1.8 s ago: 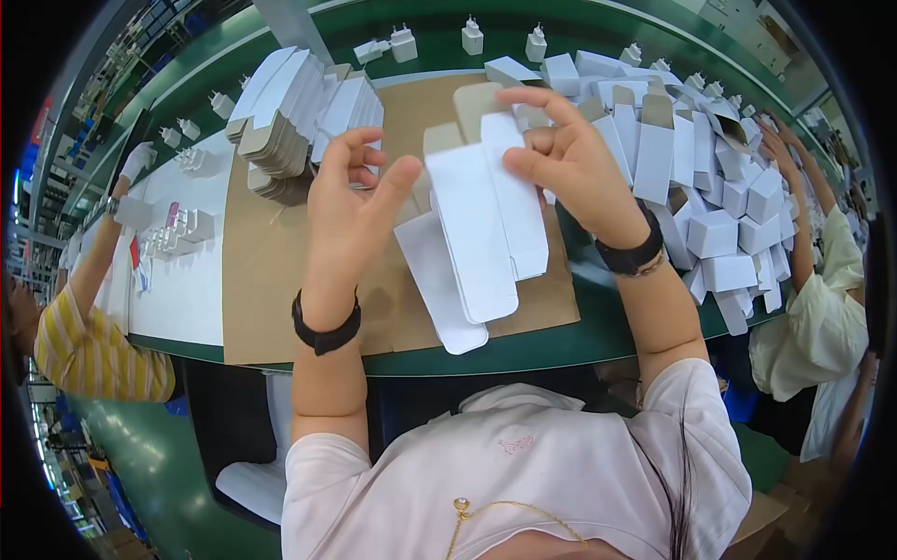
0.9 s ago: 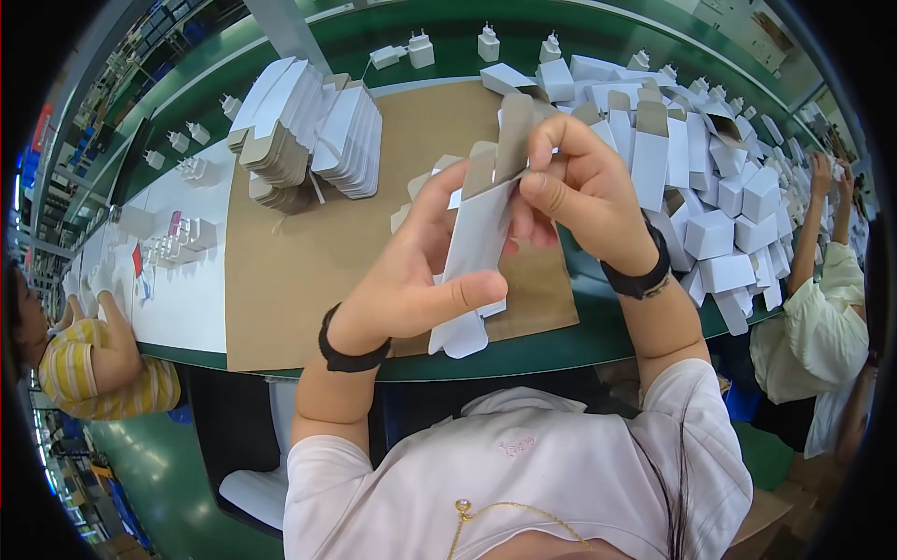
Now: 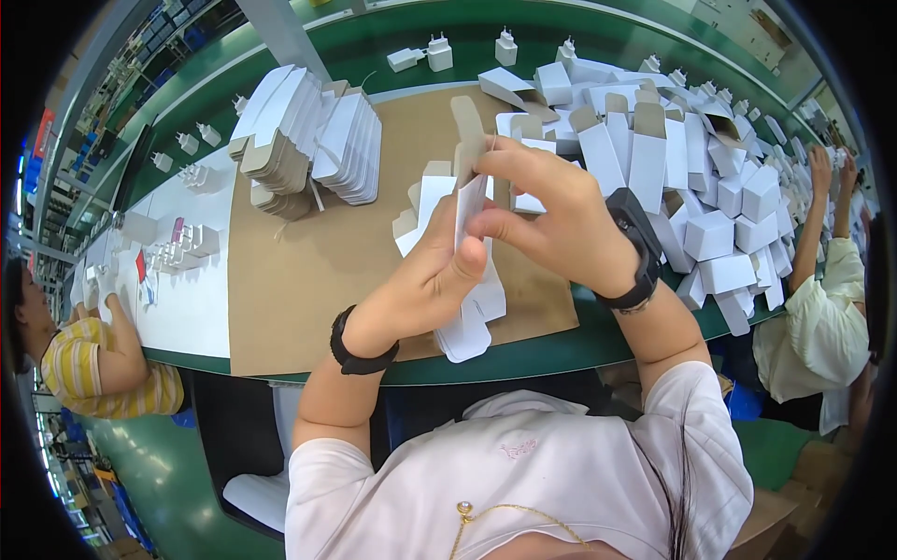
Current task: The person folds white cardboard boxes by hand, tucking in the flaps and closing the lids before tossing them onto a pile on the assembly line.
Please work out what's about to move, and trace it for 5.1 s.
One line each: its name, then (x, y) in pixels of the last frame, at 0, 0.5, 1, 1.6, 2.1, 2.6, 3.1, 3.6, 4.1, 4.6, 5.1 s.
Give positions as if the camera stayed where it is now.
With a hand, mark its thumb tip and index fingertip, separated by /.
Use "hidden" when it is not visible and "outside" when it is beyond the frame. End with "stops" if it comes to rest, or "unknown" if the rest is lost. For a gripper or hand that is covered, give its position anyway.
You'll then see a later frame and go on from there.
white cardboard box: (469, 203) (499, 226) (459, 220) (469, 230) (470, 241) (466, 242) (468, 285) (490, 294) (489, 268) (468, 259) (467, 276)
left hand: (493, 253)/(481, 170) (499, 273)/(465, 155) (453, 227)/(428, 133) (455, 208)/(445, 160) (476, 224)/(440, 149) (484, 270)/(443, 157) (496, 298)/(440, 213) (474, 254)/(445, 262) (501, 293)/(487, 218) (457, 267)/(478, 172) (472, 255)/(473, 171)
right hand: (480, 219)/(484, 166) (508, 218)/(535, 211) (492, 180)/(469, 132) (498, 183)/(483, 189) (509, 197)/(498, 128) (511, 213)/(485, 149) (518, 284)/(516, 140) (520, 290)/(523, 147) (535, 228)/(526, 214) (531, 195)/(523, 158) (521, 247)/(488, 209)

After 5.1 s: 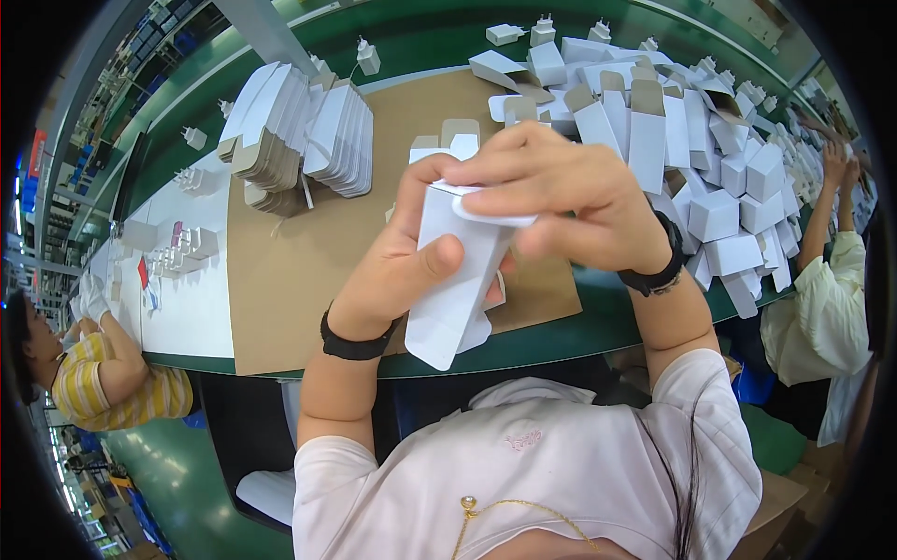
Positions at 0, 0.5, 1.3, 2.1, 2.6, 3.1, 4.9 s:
white cardboard box: (457, 266) (459, 241) (467, 250) (456, 227) (406, 214) (408, 208) hidden
left hand: (460, 244)/(461, 157) (501, 269)/(443, 157) (504, 264)/(447, 180) (469, 220)/(422, 174) (428, 213)/(392, 245) (421, 214)/(400, 255) unknown
right hand: (512, 234)/(474, 195) (489, 202)/(463, 167) (483, 181)/(463, 167) (493, 276)/(489, 75) (470, 259)/(511, 114) (487, 247)/(450, 125) unknown

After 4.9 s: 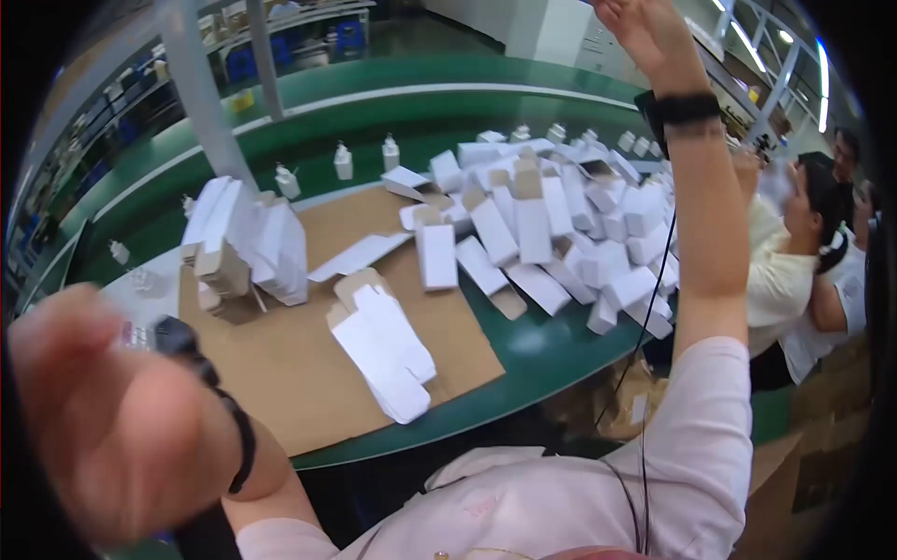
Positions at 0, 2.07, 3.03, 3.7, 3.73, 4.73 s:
white cardboard box: (381, 343) (377, 354) (407, 237) (384, 296) (380, 302) (394, 320)
right hand: outside (403, 357)/(408, 321) (408, 240)/(418, 210) (399, 244)/(388, 249) (395, 248)/(383, 250) (417, 299)/(402, 267)

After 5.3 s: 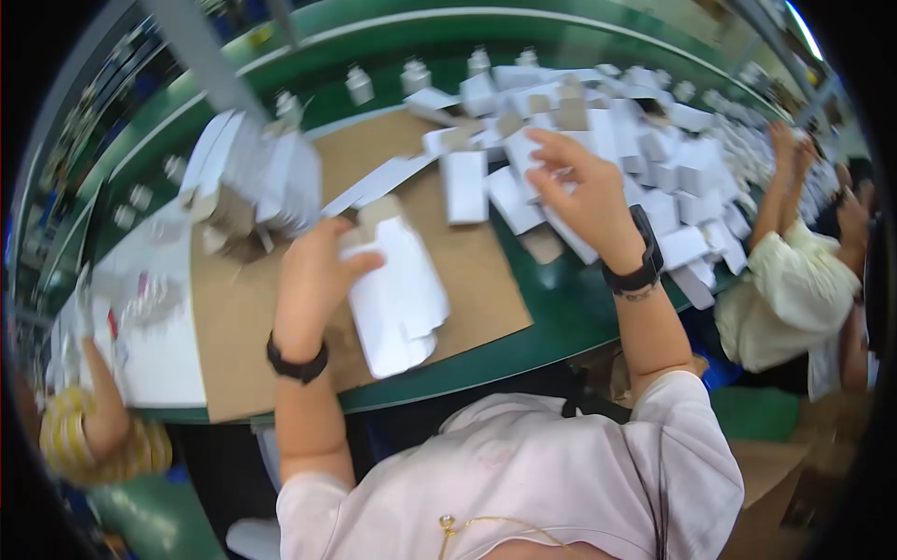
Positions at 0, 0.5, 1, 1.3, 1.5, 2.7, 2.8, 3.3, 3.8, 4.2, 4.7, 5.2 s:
white cardboard box: (394, 287) (386, 269) (391, 248) (395, 262) (387, 256) (712, 96) (700, 107) (683, 102) (675, 112) (675, 115) (675, 108) (677, 118)
left hand: (371, 261)/(341, 225) (373, 216)/(335, 192) (422, 249)/(343, 170) (387, 227)/(363, 186) (374, 209)/(356, 176) (376, 264)/(329, 224) (375, 268)/(335, 229) (355, 263)/(331, 231) (363, 258)/(335, 226) stops
right hand: (540, 178)/(537, 133) (408, 241)/(375, 193) (398, 239)/(408, 200) (406, 192)/(395, 205) (409, 179)/(392, 174) (719, 107)/(732, 78) (717, 122)/(734, 101) (730, 146)/(734, 125) (739, 154)/(731, 127) (739, 155)/(728, 131) (741, 155)/(725, 132) (739, 167)/(712, 138)

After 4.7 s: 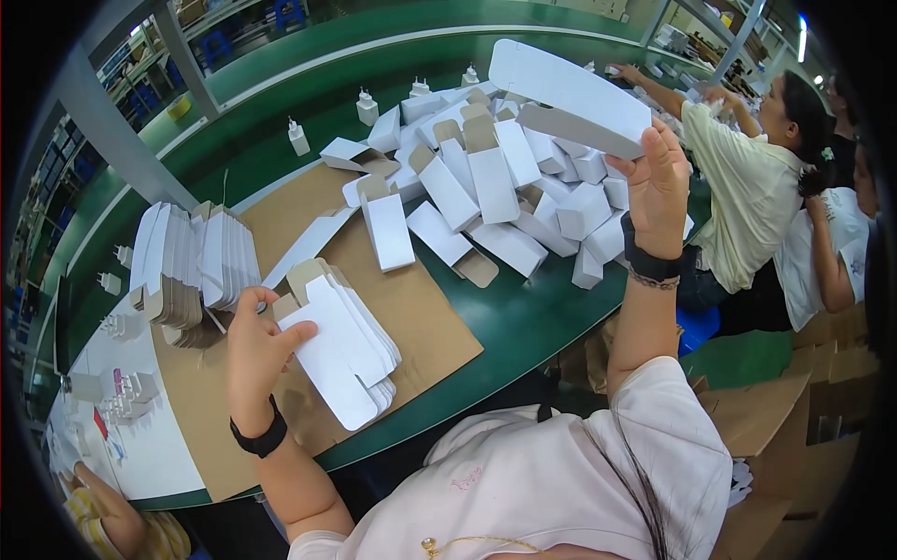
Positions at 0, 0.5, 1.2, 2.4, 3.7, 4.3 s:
white cardboard box: (575, 102) (579, 111) (542, 122) (391, 258) (439, 255) (438, 249)
white cardboard box: (334, 340) (337, 341) (339, 343) (371, 366) stops
left hand: (311, 328)/(277, 303) (310, 329)/(279, 303) (309, 328)/(279, 302) (348, 287)/(330, 262) (363, 266)/(330, 216) (370, 242)/(362, 242)
right hand: (653, 130)/(633, 109) (654, 142)/(620, 120) (627, 156)/(600, 127) (489, 294)/(493, 218) (495, 318)/(507, 234) (505, 308)/(523, 222)

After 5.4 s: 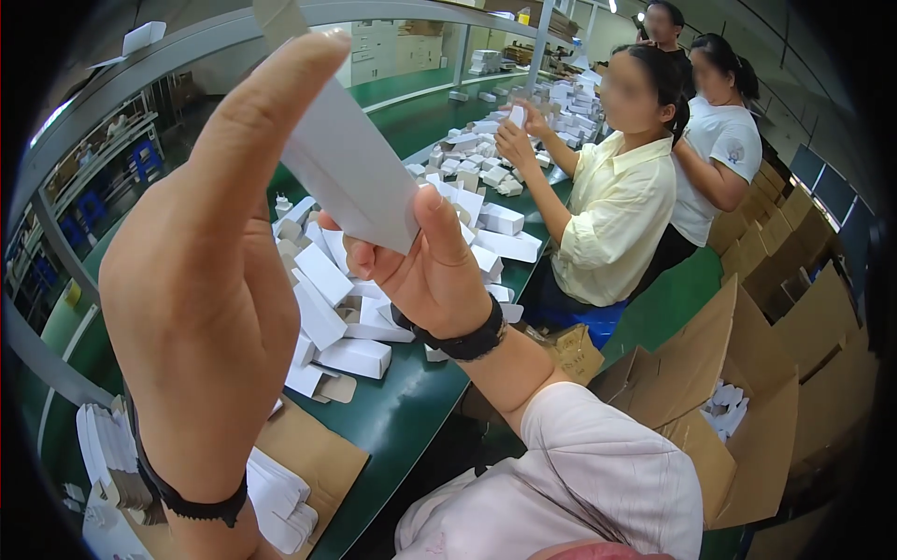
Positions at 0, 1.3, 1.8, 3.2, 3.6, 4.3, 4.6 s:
white cardboard box: (348, 161) (248, 279) (273, 253) hidden hidden hidden hidden
white cardboard box: (278, 501) (256, 488) (228, 484) (172, 430) (173, 386) (206, 362) (205, 393)
left hand: (268, 153)/(339, 46) (239, 495)/(198, 458) (227, 479)/(169, 464) (177, 430)/(128, 414) (195, 419)/(197, 425) (224, 410)/(213, 427) (248, 419)/(163, 375)
right hand: (444, 182)/(345, 172) (298, 297)/(291, 256) (312, 297)/(311, 248) (220, 447)/(164, 366) (205, 380)/(168, 335) (214, 400)/(200, 339) (221, 427)/(223, 383)

